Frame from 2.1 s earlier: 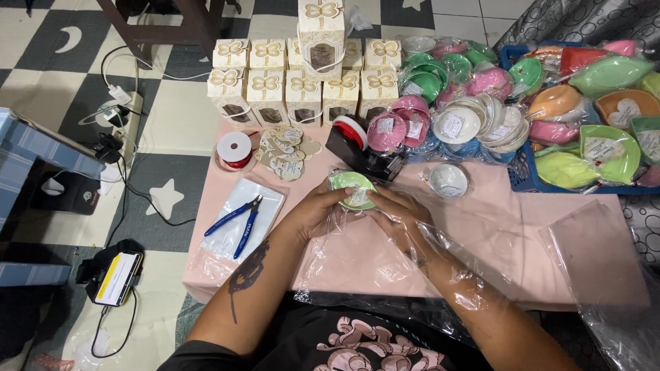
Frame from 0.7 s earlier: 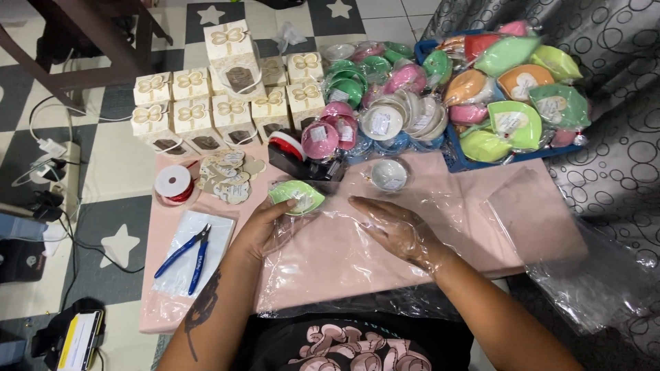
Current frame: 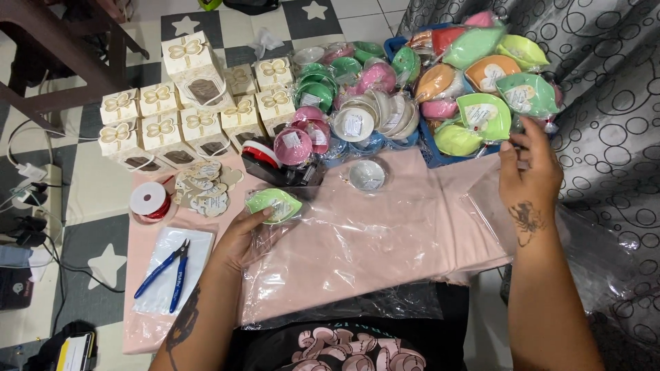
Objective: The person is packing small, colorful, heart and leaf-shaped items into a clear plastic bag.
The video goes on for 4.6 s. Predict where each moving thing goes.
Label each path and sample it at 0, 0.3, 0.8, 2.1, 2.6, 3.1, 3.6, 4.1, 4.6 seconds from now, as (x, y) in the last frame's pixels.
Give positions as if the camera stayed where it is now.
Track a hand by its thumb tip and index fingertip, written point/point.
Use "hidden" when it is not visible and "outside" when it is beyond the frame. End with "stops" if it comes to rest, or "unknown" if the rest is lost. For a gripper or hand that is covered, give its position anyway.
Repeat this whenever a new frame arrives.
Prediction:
mint green leaf-shaped dish: (527, 94) (527, 94) (527, 94) (508, 183) (484, 185) (486, 180) (453, 238) (424, 239) (342, 221)
yellow-green leaf-shaped dish: (457, 140) (457, 140) (449, 147) (404, 198) stops
green fan-shaped dish: (485, 114) (485, 114) (467, 132) (451, 178) stops
right hand: (507, 149)/(522, 119) (473, 147)/(491, 124) (452, 167)/(461, 155) (502, 201)/(506, 200) (498, 184)/(515, 177) (482, 192)/(496, 183) (473, 254)/(463, 239) (445, 262)/(432, 239) (362, 247)/(354, 223)

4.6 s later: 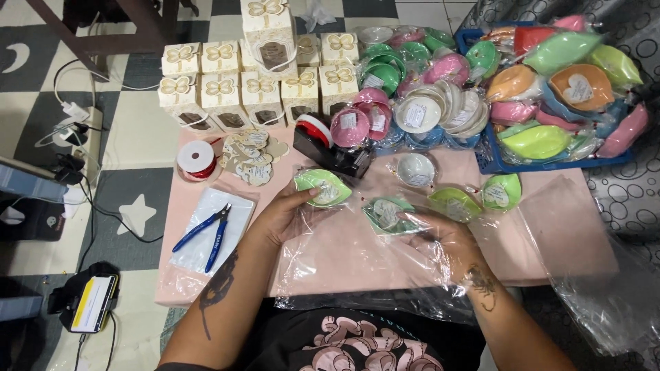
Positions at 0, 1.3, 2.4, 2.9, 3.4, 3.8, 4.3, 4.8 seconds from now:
clear plastic bag: (371, 247) (356, 250) (349, 255) (357, 253) stops
mint green leaf-shaped dish: (392, 214) (370, 201) (345, 201) (334, 197) (332, 195) (331, 192) (328, 193) (334, 193)
left hand: (313, 193)/(318, 177) (314, 185)/(316, 174) (304, 170)/(323, 172) (302, 167)/(330, 174) (300, 167)/(333, 175) (331, 201)/(323, 169) (330, 199)/(317, 166) (318, 186)/(305, 150)
right hand: (410, 245)/(406, 219) (376, 222)/(377, 206) (359, 216)/(353, 207) (346, 219)/(338, 201) (342, 219)/(337, 201) (336, 217)/(331, 195) (334, 219)/(334, 188) (338, 215)/(341, 198)

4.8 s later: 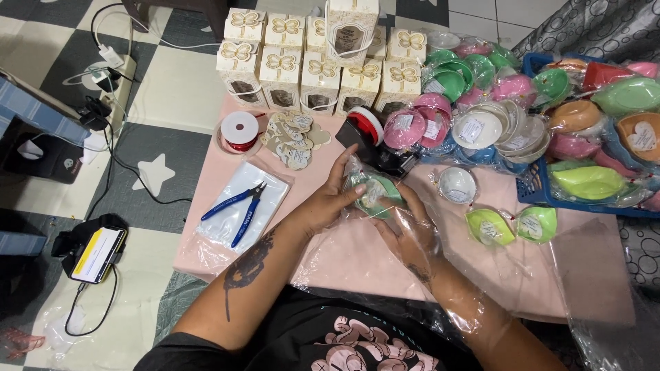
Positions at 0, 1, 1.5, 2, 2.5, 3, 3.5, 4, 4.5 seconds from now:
left hand: (363, 183)/(352, 144) (361, 183)/(376, 174) (356, 172)/(376, 171) (374, 202)/(365, 163) (376, 207)/(364, 167) (369, 193)/(356, 166) (362, 176)/(362, 169) (361, 181)/(360, 172) (362, 182)/(360, 169)
right hand: (375, 217)/(382, 201) (373, 223)/(369, 200) (377, 217)/(371, 201) (370, 206)/(389, 180) (371, 217)/(393, 181) (373, 205)/(390, 171) (386, 206)/(397, 170) (374, 216)/(382, 183) (374, 219)/(367, 195)

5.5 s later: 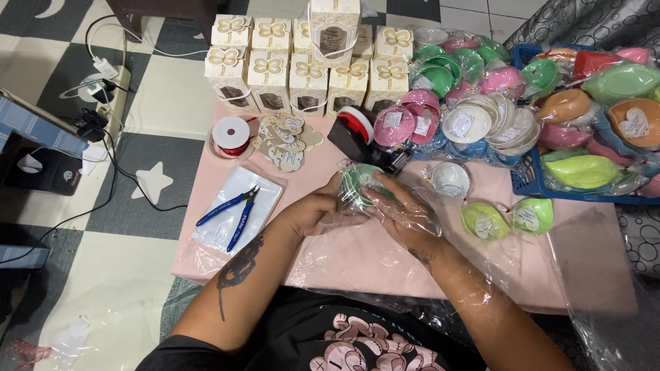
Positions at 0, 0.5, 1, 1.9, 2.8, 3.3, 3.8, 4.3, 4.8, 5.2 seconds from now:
clear plastic bag: (384, 253) (386, 252) (386, 251) (384, 246) (399, 250) (399, 251) (399, 250) (399, 251) (402, 245) (396, 246)
yellow-green leaf-shaped dish: (485, 221) (485, 221) (485, 221) (485, 221) (485, 221) (491, 224) (492, 222) (511, 242) (542, 279) (471, 280)
left hand: (333, 217)/(352, 174) (341, 170)/(354, 174) (351, 181)/(356, 183) (350, 176)/(356, 177) (341, 171)/(352, 177) stops
right hand: (374, 209)/(364, 191) (371, 202)/(373, 170) (373, 213)/(356, 200) (381, 214)/(381, 184) (482, 245)/(472, 233) (514, 251)/(533, 219) (493, 246)/(519, 214) (511, 260)/(538, 234) (558, 310)/(562, 274) (492, 304)/(482, 275)

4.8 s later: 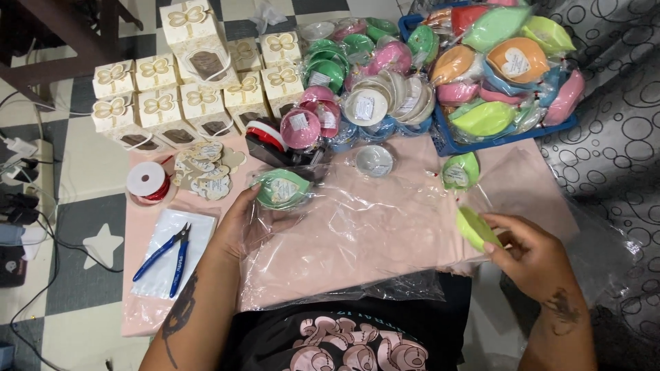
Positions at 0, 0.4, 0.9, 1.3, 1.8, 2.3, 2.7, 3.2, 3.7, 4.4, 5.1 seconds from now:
clear plastic bag: (340, 237) (335, 240) (339, 244) (329, 247) (330, 247) (324, 253) (333, 250) (330, 250) (333, 247) stops
mint green leaf-shaped dish: (282, 189) (283, 189) (290, 190) (290, 191) (293, 192) (295, 191) (304, 190) (300, 189) (303, 185) stops
yellow-green leaf-shaped dish: (476, 229) (418, 249) (358, 219) (331, 229) (325, 236) (299, 230) (300, 228) (290, 226) (282, 222) stops
left hand: (257, 189)/(284, 182) (258, 188)/(283, 180) (260, 187)/(285, 187) (263, 185)/(285, 186) (266, 184)/(280, 190) (264, 180)/(284, 185) (263, 189)/(277, 181) (260, 185)/(277, 179) (262, 184)/(282, 178) (276, 197)/(278, 179) (277, 198)/(274, 176)
right hand: (491, 254)/(485, 219) (435, 266)/(422, 242) (381, 209)/(375, 202) (342, 248)/(333, 221) (334, 234)/(334, 223) (315, 252)/(302, 221) (310, 249)/(316, 232) (307, 251)/(307, 233) (301, 247)/(297, 223) (302, 235)/(303, 200) (309, 238)/(305, 220)

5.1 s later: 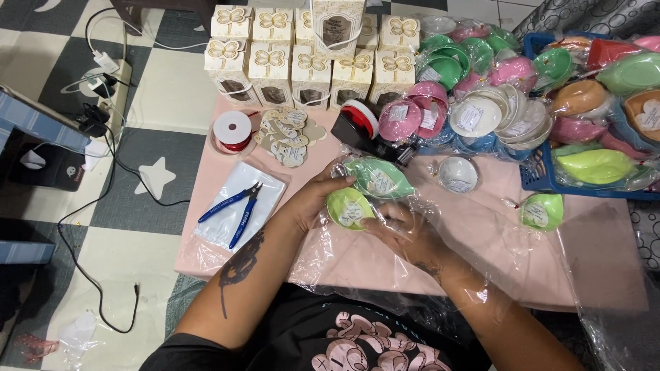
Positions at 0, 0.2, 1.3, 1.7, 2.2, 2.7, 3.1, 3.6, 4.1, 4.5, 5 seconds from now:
clear plastic bag: (390, 247) (390, 248) (400, 247) (397, 245) (393, 242) (390, 242) (388, 243) (385, 245) (401, 251) stops
mint green leaf-shaped dish: (379, 178) (379, 175) (376, 186) (364, 180) stops
left hand: (347, 182)/(346, 159) (346, 180)/(346, 158) (357, 184)/(345, 160) (348, 177)/(335, 147) (353, 178)/(349, 151) (348, 180)/(345, 152) stops
right hand: (368, 231)/(371, 213) (376, 225)/(378, 215) (397, 209)/(403, 177) (386, 203)/(383, 182) (383, 197)/(379, 173) (379, 243)/(380, 223) (385, 222)/(381, 211) (379, 229)/(372, 206) (523, 263)/(504, 255) (550, 235)/(553, 230) (531, 241)/(550, 197)

